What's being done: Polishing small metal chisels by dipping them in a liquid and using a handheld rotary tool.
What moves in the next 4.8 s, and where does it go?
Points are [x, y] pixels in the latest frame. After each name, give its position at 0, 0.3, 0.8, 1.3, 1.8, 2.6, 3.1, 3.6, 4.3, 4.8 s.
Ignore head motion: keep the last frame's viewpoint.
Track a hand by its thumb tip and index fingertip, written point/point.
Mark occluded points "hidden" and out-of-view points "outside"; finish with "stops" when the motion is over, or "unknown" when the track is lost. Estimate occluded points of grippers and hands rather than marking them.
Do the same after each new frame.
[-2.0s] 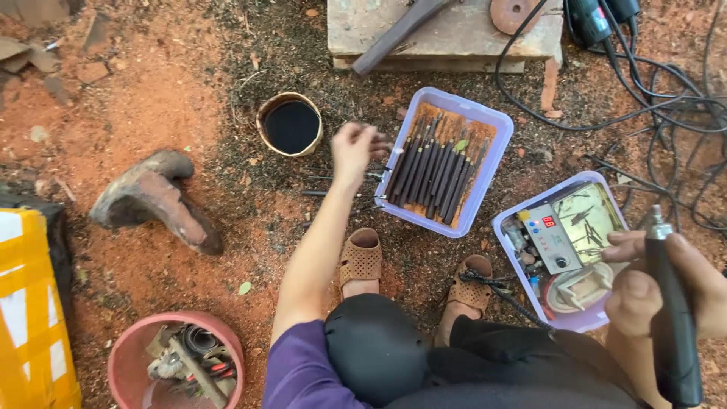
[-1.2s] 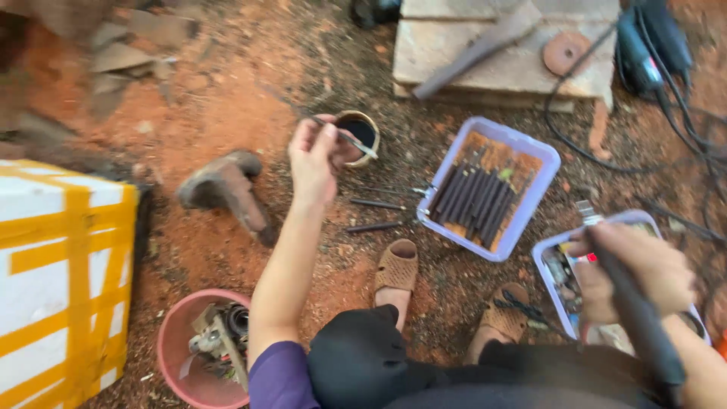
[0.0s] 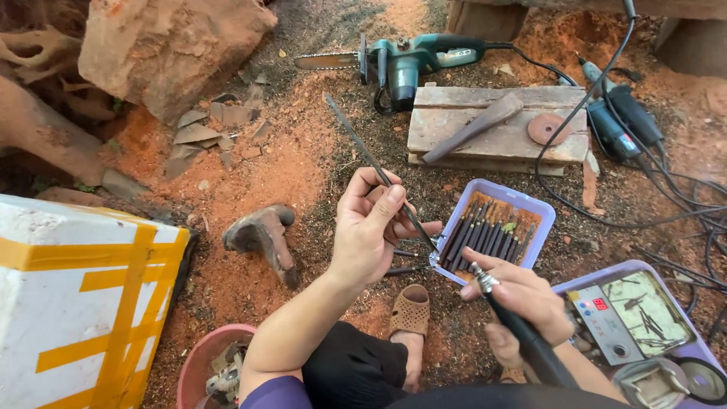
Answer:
thin dark metal chisel: [382, 174] [396, 184] [400, 186] [405, 187] [406, 188] stops
black handheld rotary tool: [527, 339] [506, 338] [486, 320] stops
left hand: [393, 191]/[394, 181] [403, 192]/[404, 188] [411, 192]/[409, 194] [415, 194]/[413, 196] stops
right hand: [489, 324]/[493, 289] [472, 321]/[473, 291] [461, 308]/[464, 279] [456, 301]/[460, 275] [448, 304]/[455, 277] stops

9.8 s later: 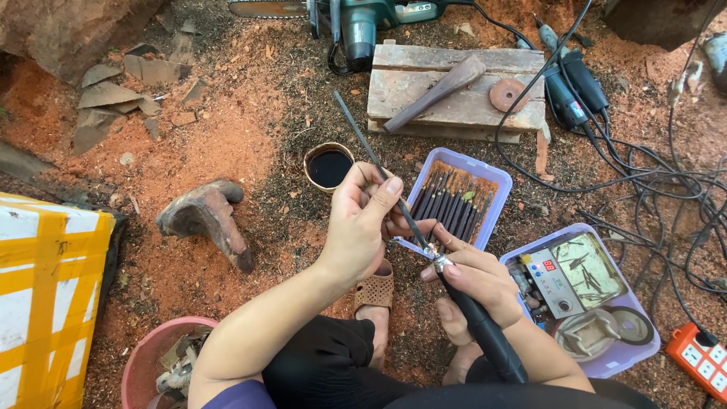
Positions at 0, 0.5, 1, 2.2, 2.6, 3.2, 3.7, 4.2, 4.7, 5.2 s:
thin dark metal chisel: [383, 173] [381, 166] [371, 157] [319, 122] [383, 154] [395, 168] stops
black handheld rotary tool: [479, 319] [491, 317] [539, 296] [492, 266] [508, 316] [494, 321] [490, 317] stops
left hand: [392, 183]/[389, 185] [396, 183]/[394, 177] [380, 162]/[374, 152] [334, 133]/[336, 128] [400, 173]/[403, 169] [414, 189]/[418, 182] stops
right hand: [442, 296]/[447, 271] [452, 301]/[461, 269] [511, 269]/[526, 233] [455, 240]/[466, 215] [472, 285]/[478, 267] [465, 290]/[471, 273] [455, 285]/[465, 271] [455, 282]/[464, 269] [452, 284]/[461, 269] [449, 285]/[460, 269]

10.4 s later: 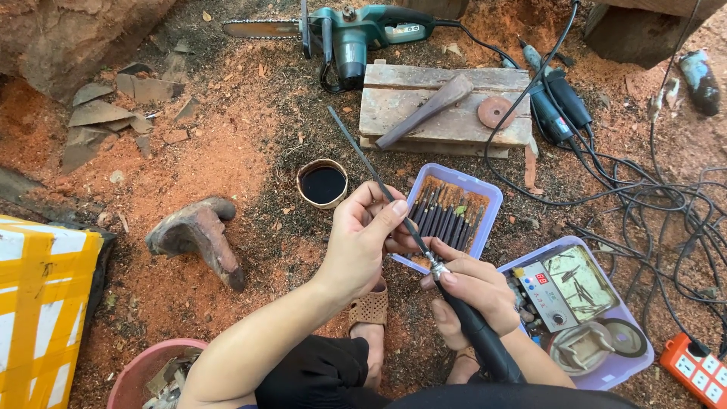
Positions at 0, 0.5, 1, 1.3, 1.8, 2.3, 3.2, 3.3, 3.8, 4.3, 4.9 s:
black handheld rotary tool: [475, 327] [475, 327] [477, 325] [475, 329] [475, 329] [474, 327] [474, 327] [476, 327] [471, 330] [474, 329] [530, 297]
right hand: [438, 296]/[447, 279] [437, 299]/[445, 280] [441, 296]/[448, 275] [438, 297]/[445, 282] [437, 300]/[443, 283] [435, 297]/[443, 280] [436, 298]/[443, 281] [439, 297]/[446, 278] [436, 302]/[441, 285] [437, 298]/[443, 283] [506, 261]/[525, 233]

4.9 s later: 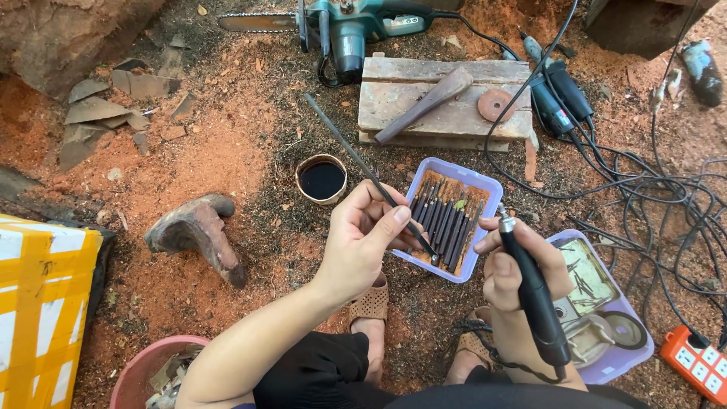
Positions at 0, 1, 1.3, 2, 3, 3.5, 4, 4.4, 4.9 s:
thin dark metal chisel: [371, 176] [328, 191] [299, 160] [356, 155] [386, 184] [390, 185] stops
black handheld rotary tool: [533, 293] [547, 275] [523, 249] [516, 334] [487, 342] [490, 340] [494, 340] [490, 342] [496, 341]
left hand: [403, 206]/[402, 201] [328, 198]/[327, 197] [321, 166]/[321, 161] [380, 184]/[386, 148] [407, 222]/[414, 198] [409, 223]/[417, 201] stops
right hand: [509, 258]/[528, 229] [534, 221]/[504, 229] [501, 224]/[513, 203] [478, 310]/[486, 285] [446, 315]/[445, 302] [450, 315]/[450, 298] [454, 311]/[459, 296] [447, 317]/[453, 302] [454, 315]/[464, 298]

